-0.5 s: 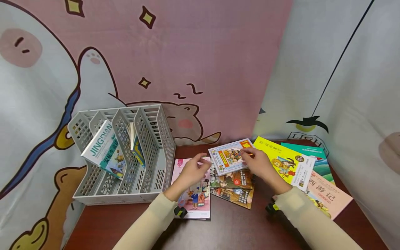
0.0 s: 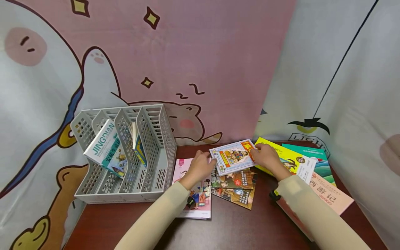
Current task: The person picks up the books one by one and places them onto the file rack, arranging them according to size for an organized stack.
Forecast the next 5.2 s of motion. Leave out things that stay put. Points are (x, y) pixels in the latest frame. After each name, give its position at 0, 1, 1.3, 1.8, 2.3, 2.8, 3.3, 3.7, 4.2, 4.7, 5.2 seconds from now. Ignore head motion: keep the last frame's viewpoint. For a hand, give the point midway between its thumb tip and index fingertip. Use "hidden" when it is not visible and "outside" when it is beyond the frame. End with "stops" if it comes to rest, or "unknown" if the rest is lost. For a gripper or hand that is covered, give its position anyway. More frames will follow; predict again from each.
white cartoon book with red title banner: (234, 157) (237, 156) (237, 153) (229, 150) (225, 152) (222, 162) (221, 162) (223, 164) (223, 177) (224, 169) (226, 158)
left hand: (214, 157) (216, 150) (215, 147) (208, 141) (208, 142) (205, 152) (203, 152) (206, 152) (221, 169) (221, 162) (220, 154)
right hand: (256, 148) (259, 150) (258, 147) (252, 144) (248, 144) (244, 151) (243, 150) (242, 149) (236, 154) (240, 148) (241, 140)

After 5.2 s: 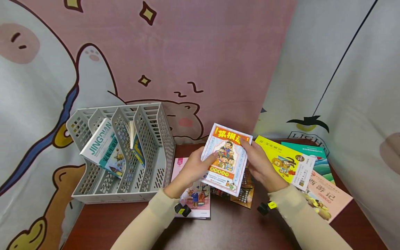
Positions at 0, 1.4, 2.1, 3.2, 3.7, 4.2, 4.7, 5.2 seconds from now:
white cartoon book with red title banner: (226, 158) (218, 152) (212, 160) (205, 158) (187, 152) (164, 153) (144, 157) (126, 161)
left hand: (219, 153) (212, 146) (204, 139) (197, 137) (177, 135) (151, 136) (127, 139) (107, 145)
right hand: (241, 139) (231, 150) (223, 158) (219, 160) (216, 168) (204, 175) (187, 181) (168, 175)

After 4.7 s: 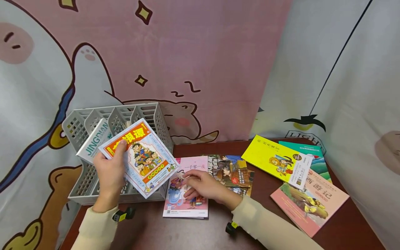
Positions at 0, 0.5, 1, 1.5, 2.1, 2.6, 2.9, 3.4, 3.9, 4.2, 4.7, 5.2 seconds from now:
white cartoon book with red title banner: (141, 157) (123, 161) (110, 164) (88, 163) (102, 149) (119, 141) (124, 138) (129, 137) (132, 140) (133, 142) (130, 142) (124, 147)
left hand: (124, 139) (103, 145) (86, 150) (63, 148) (84, 136) (109, 128) (118, 128) (127, 127) (132, 134) (136, 136) (135, 133) (149, 144)
right hand: (184, 181) (165, 175) (162, 172) (163, 172) unknown

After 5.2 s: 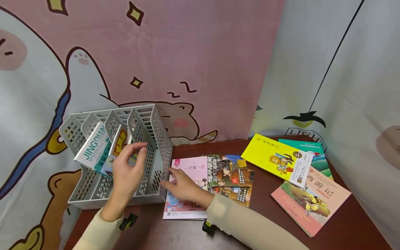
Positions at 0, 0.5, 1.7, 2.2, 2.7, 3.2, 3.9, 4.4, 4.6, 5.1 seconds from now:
yellow book with lion illustration: (277, 158) (277, 158) (277, 158) (277, 158) (278, 159) (278, 160) (281, 159) (277, 148) (272, 142) (247, 150)
left hand: (147, 147) (177, 158) (225, 165) (245, 153) (252, 150) (251, 151) (261, 143) (255, 137) (247, 133) (221, 143)
right hand: (166, 176) (186, 174) (255, 163) (301, 150) unknown

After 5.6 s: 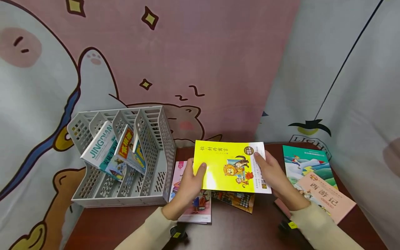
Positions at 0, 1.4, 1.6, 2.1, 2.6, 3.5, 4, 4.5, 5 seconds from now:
yellow book with lion illustration: (230, 167) (229, 177) (226, 171) (217, 164) (215, 164) (191, 162) (167, 166) (140, 165) (116, 166)
left hand: (206, 162) (204, 156) (205, 151) (209, 140) (208, 141) (183, 147) (155, 152) (123, 155) (96, 159)
right hand: (258, 150) (244, 167) (243, 163) (235, 164) (232, 166) (231, 174) (216, 176) (188, 180) (170, 175)

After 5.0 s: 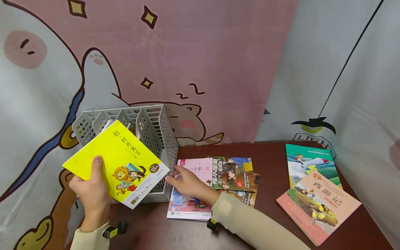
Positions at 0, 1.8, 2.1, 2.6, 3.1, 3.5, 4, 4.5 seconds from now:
yellow book with lion illustration: (118, 164) (47, 167) (46, 170) (51, 167) (62, 152) (70, 141) (79, 141) (88, 137)
left hand: (99, 156) (17, 166) (14, 166) (18, 165) (47, 145) (60, 136) (75, 139) (85, 141)

